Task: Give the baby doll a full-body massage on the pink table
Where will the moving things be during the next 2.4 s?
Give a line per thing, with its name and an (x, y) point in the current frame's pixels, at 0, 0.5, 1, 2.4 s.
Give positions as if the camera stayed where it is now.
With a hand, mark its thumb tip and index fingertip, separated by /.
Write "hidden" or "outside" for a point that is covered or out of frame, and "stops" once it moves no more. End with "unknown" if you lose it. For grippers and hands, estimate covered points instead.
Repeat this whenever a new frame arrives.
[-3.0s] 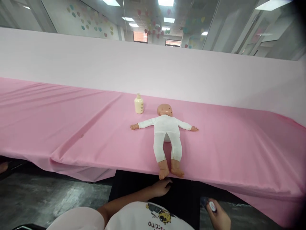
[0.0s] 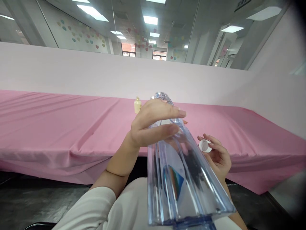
clear plastic water bottle: hidden (179, 175) (180, 159) (176, 168)
white bottle cap: (205, 146) (210, 150) (205, 150) (188, 165)
right hand: (202, 152)/(209, 147) (206, 156)/(214, 149) (200, 157)/(198, 145) (181, 162)/(185, 163)

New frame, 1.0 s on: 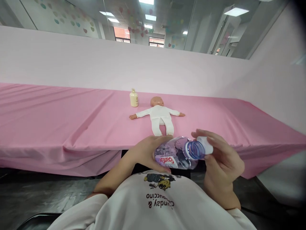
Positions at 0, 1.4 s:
clear plastic water bottle: (177, 154) (172, 162)
white bottle cap: (205, 146) (185, 159)
left hand: (169, 175)/(176, 141) (170, 178)/(175, 158)
right hand: (199, 153)/(197, 140) (178, 155)/(181, 156)

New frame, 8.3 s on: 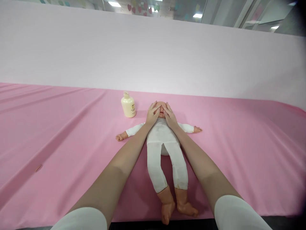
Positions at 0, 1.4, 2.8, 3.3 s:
left hand: (159, 108)/(161, 105) (158, 106)/(158, 101) (159, 107)/(160, 103) (159, 106)/(155, 102)

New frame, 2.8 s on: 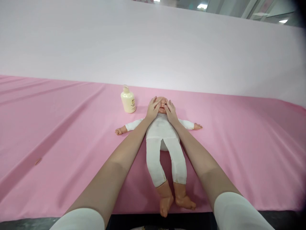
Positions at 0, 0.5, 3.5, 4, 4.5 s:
right hand: (165, 105)/(165, 100) (165, 104)/(168, 101) (165, 106)/(169, 100) (162, 111)/(170, 100) (168, 103)/(169, 100)

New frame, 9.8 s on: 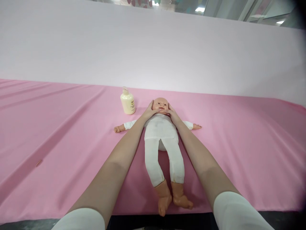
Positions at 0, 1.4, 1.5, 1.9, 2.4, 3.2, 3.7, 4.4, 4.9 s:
left hand: (161, 109)/(153, 100) (155, 114)/(153, 100) (155, 114)/(153, 100) (156, 111)/(154, 99) (153, 105)/(154, 100) (160, 106)/(159, 99) (153, 102)/(154, 98) (154, 102)/(155, 99) (162, 109)/(163, 102)

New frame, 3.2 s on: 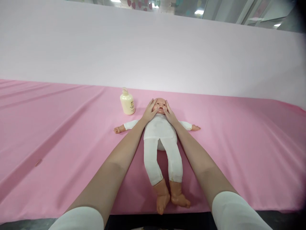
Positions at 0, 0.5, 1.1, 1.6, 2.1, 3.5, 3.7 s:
left hand: (159, 107)/(158, 99) (152, 103)/(153, 99) (154, 103)/(154, 99) (161, 110)/(162, 103) (157, 105)/(156, 99) (156, 104)/(156, 100) (154, 101)/(163, 104)
right hand: (163, 106)/(165, 100) (167, 104)/(166, 102) (166, 107)/(167, 102) (163, 111)/(161, 102) (163, 113)/(168, 102) (160, 113)/(169, 102) (161, 110)/(168, 101)

